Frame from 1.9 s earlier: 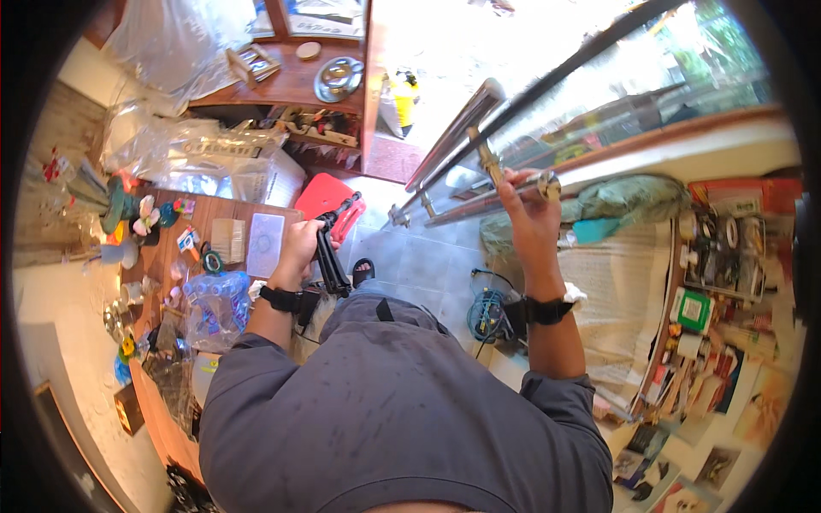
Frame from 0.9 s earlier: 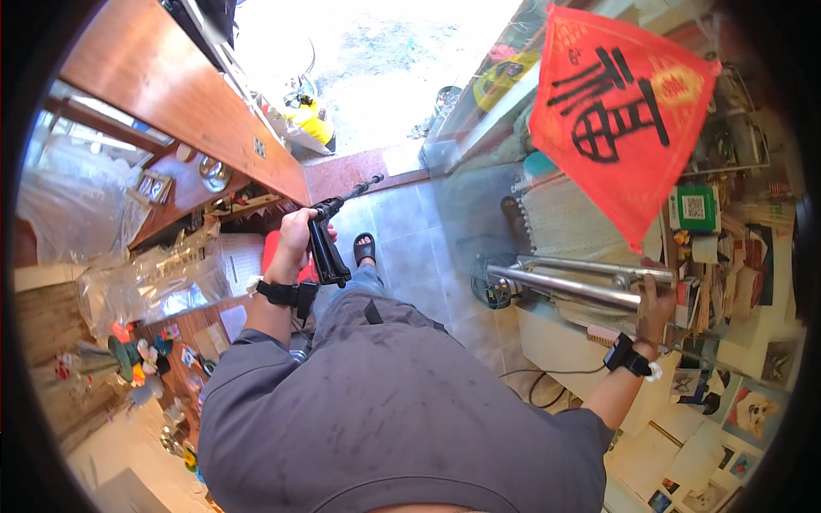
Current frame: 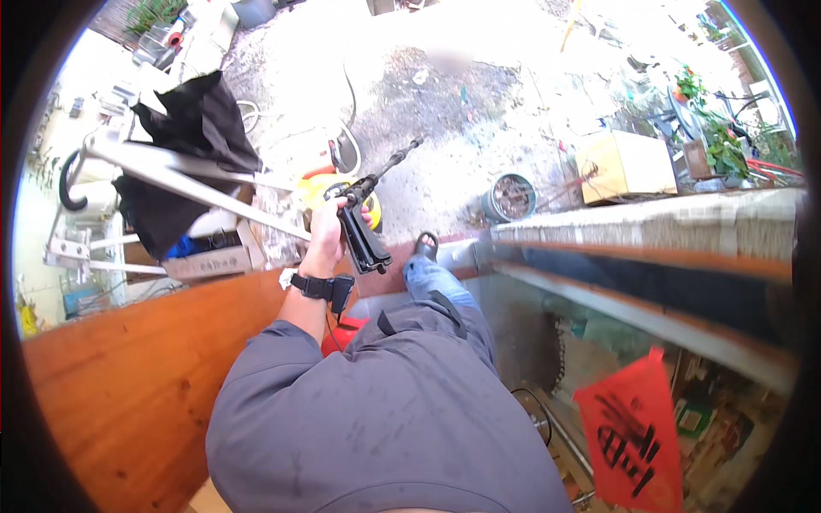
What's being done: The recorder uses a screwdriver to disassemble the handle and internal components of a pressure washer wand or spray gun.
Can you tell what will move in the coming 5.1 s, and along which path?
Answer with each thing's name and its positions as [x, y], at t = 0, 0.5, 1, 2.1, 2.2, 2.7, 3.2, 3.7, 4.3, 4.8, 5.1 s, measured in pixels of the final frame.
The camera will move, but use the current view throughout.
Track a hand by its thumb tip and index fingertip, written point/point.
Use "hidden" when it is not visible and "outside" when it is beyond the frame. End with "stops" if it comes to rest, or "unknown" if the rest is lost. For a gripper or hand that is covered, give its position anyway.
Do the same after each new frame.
black pressure washer spray gun: [350, 205] [324, 70] [321, 10] outside outside outside outside outside outside outside outside
black hose with yellow connector: hidden outside outside outside outside outside outside [324, 3] outside outside [379, 83]
left hand: [339, 199]/[356, 200] [317, 65]/[326, 69] [315, 7]/[323, 10] outside outside outside [325, 8]/[321, 11] [332, 25]/[327, 27] outside outside outside
right hand: [537, 386]/[527, 385] [494, 177]/[490, 182] [421, 27]/[423, 31] outside outside outside outside outside outside outside outside

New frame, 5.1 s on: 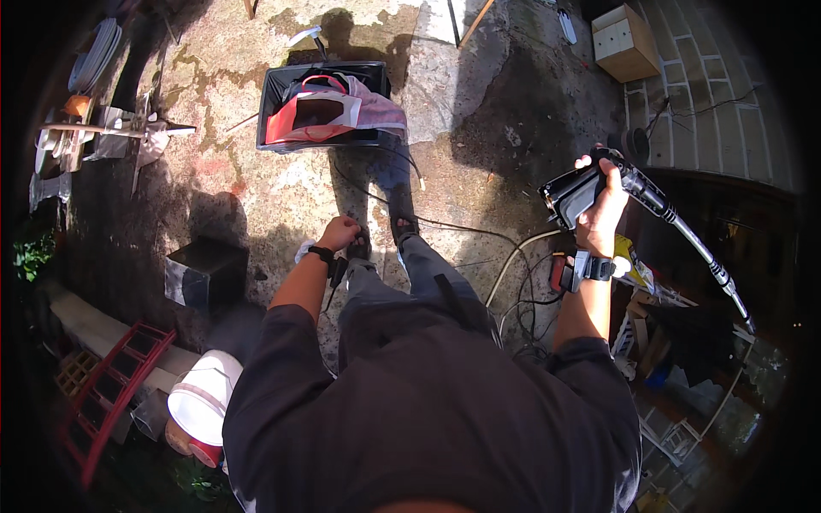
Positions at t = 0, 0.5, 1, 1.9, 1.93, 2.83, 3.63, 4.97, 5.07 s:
black pressure washer spray gun: [613, 167] [610, 248] [554, 277] [597, 246] [602, 242] [654, 216] [705, 261] [716, 308] [733, 317]
black hose with yellow connector: [422, 182] [422, 182] [433, 166] [465, 214] [468, 218] [476, 191] [521, 188] [549, 200] [527, 184]
left hand: [358, 227]/[358, 226] [413, 191]/[410, 186] [439, 164]/[442, 159] [493, 195]/[497, 189] [497, 196]/[502, 190] [523, 284]/[520, 277] [578, 290]/[623, 243] [586, 330]/[579, 317] [584, 323]/[556, 318]
right hand: [600, 162]/[603, 150] [604, 242]/[613, 238] [551, 272]/[560, 275] [598, 244]/[600, 238] [601, 239]/[601, 232] [654, 214]/[646, 181] [704, 259]/[711, 235] [726, 309]/[733, 289] [741, 319]/[746, 304]

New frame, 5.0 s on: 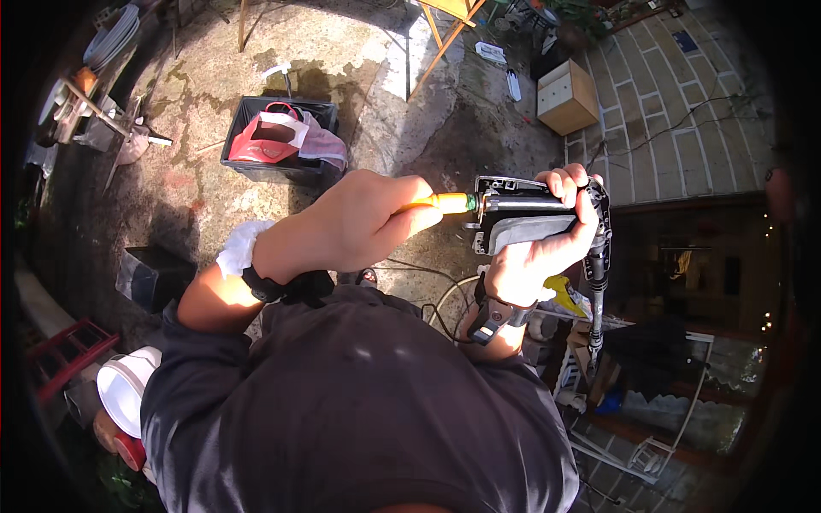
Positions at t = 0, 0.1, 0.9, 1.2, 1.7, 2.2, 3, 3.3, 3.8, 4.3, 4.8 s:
black pressure washer spray gun: [584, 203] [616, 214] [580, 218] [575, 221] [568, 204] [565, 198] [555, 201] [544, 198] [538, 157] [532, 136] [439, 93]
black hose with yellow connector: [449, 203] [438, 190] [500, 230] [509, 235] [477, 210] [462, 195] [463, 212] [454, 220] [452, 178] [357, 114] [355, 102]
left hand: [424, 216]/[418, 208] [417, 204]/[397, 211] [458, 251]/[475, 224] [467, 259]/[483, 226] [448, 227]/[455, 208] [428, 211]/[436, 196] [469, 254]/[476, 174] [456, 242]/[452, 190] [472, 192]/[458, 165] [351, 117]/[355, 133] [353, 105]/[359, 119]
right hand: [591, 194]/[598, 183] [624, 210]/[628, 200] [607, 201]/[607, 186] [603, 199]/[602, 182] [583, 190]/[581, 178] [574, 185]/[568, 178] [546, 193]/[551, 174] [525, 182]/[523, 171] [522, 147]/[516, 145] [520, 128]/[518, 129] [424, 110]/[426, 111]

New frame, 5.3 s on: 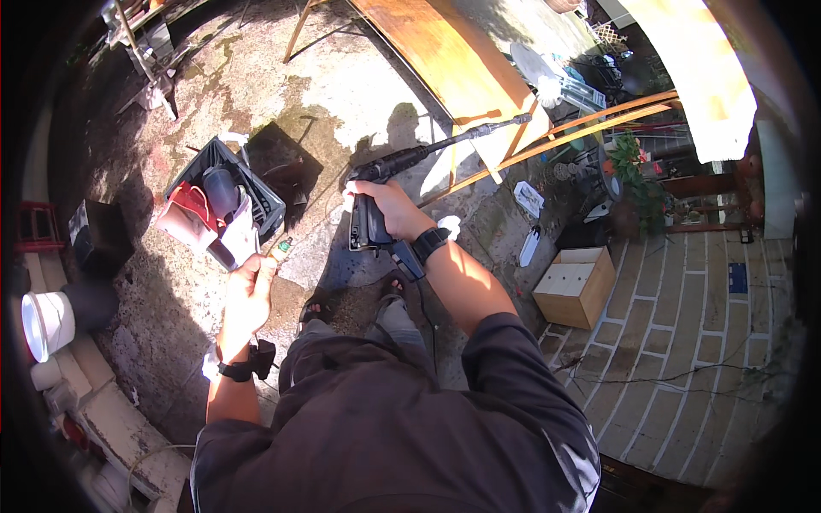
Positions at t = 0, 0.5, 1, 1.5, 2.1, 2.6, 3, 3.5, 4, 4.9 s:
black pressure washer spray gun: [372, 176] [452, 93] [470, 103] [454, 99] [452, 105] [454, 101] stops
black hose with yellow connector: [276, 255] [393, 174] [429, 129] [441, 125] [444, 118] [448, 116] [447, 116] [447, 116] [446, 116] [438, 121]
left hand: [270, 260]/[272, 275] [391, 178]/[390, 191] [429, 130]/[426, 142] [442, 127]/[441, 135] [444, 120]/[441, 130] [447, 120]/[448, 129] [446, 117]/[447, 125] [445, 117]/[443, 127] [445, 117]/[444, 128] [461, 127]/[449, 115]
right hand: [355, 184]/[352, 188] [443, 87]/[443, 90] [466, 92]/[468, 106] [455, 116]/[440, 102] [452, 115]/[441, 107] [452, 116]/[441, 107] [451, 117]/[440, 108] [463, 126]/[443, 103] stops

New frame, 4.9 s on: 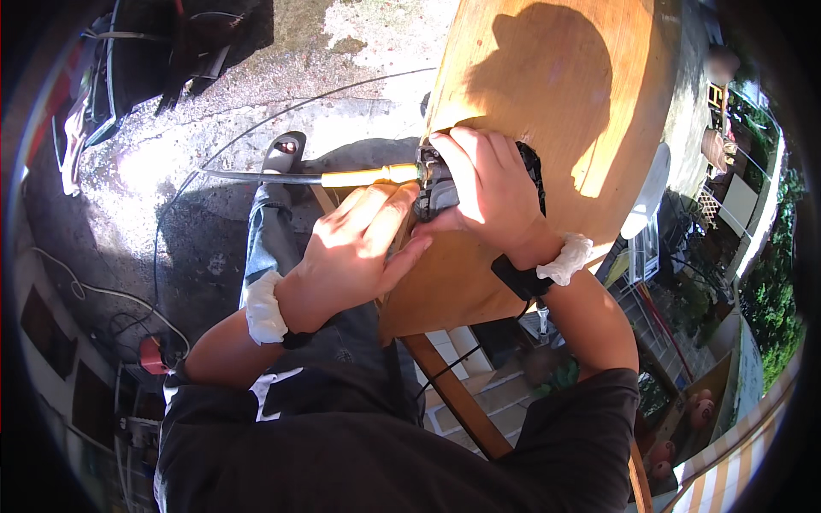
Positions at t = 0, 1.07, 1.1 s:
black pressure washer spray gun: [488, 177] [471, 187] [472, 188]
black hose with yellow connector: [378, 176] [393, 189] [394, 191]
left hand: [414, 237]/[412, 192] [381, 205]/[378, 185] [378, 207]/[376, 186]
right hand: [426, 227]/[439, 135] [455, 214]/[481, 143] [455, 214]/[480, 143]

